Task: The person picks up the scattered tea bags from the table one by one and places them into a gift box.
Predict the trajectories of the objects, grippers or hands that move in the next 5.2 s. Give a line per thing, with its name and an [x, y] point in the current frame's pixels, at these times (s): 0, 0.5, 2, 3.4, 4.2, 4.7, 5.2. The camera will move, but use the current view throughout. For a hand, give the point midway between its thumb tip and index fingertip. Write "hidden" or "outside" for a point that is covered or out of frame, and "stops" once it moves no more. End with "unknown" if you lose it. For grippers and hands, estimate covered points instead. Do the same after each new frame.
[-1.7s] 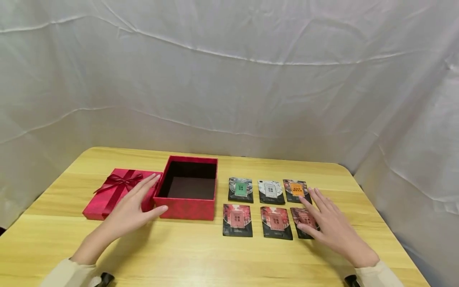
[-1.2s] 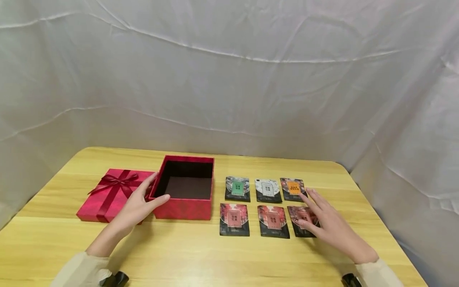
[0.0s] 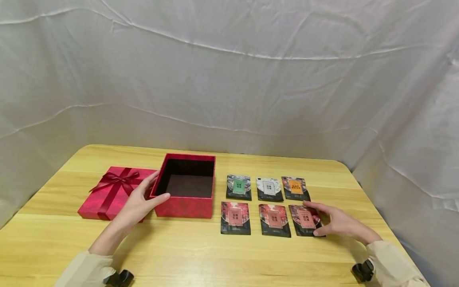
red and black tea bag: [306, 220] [306, 221] [305, 221] [292, 210] [276, 199] [269, 199] [259, 195]
right hand: [309, 217] [308, 221] [305, 223] [294, 209] [277, 200] [269, 199] [260, 195]

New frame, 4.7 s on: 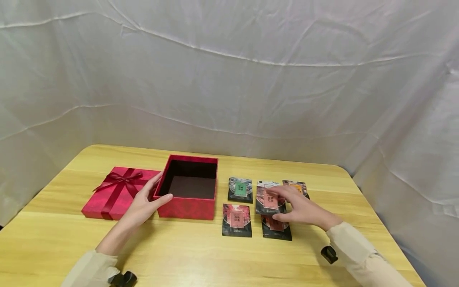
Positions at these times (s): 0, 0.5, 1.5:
red and black tea bag: [270, 201] [261, 197] [242, 180]
right hand: [271, 202] [261, 198] [242, 180]

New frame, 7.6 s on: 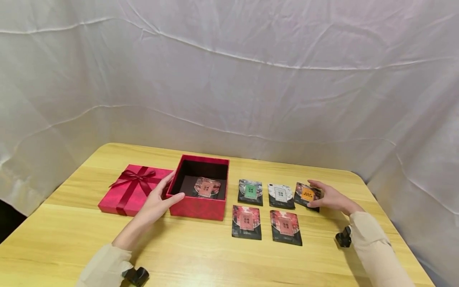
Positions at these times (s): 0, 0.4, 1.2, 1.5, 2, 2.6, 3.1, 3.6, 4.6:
orange and black tea bag: [308, 196] [308, 196] [308, 196] [308, 196] [308, 195] [307, 192] [301, 186] [288, 190] [266, 198]
right hand: [308, 192] [310, 197] [310, 198] [309, 198] [310, 195] [309, 191] [304, 185] [292, 188] [269, 198]

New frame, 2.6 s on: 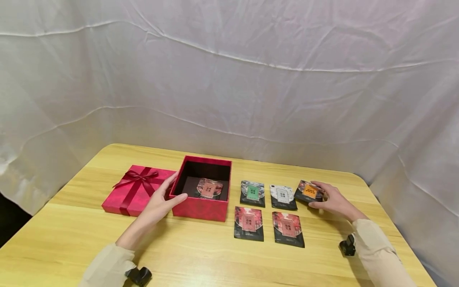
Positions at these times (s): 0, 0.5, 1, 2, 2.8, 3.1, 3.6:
orange and black tea bag: [309, 193] [303, 187] [290, 191] [268, 199] [253, 193] [247, 184] [230, 175]
right hand: [311, 192] [306, 187] [294, 190] [271, 199] [255, 195] [249, 187] [231, 178]

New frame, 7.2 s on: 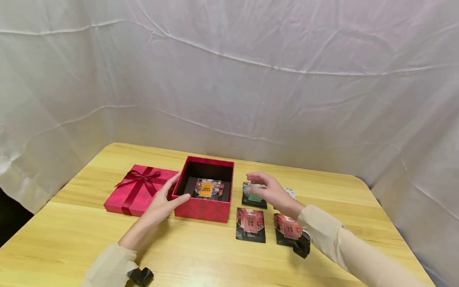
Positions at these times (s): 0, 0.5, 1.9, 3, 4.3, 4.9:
right hand: [248, 182] [267, 201] [291, 222] [292, 231] [288, 229] [287, 228]

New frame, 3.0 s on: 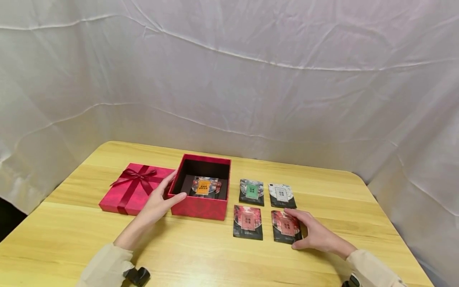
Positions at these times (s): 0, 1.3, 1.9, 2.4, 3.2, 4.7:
red and black tea bag: [286, 227] [284, 225] [283, 224] [281, 219] [276, 210] [262, 189]
right hand: [290, 228] [285, 226] [284, 225] [282, 221] [278, 211] [265, 190]

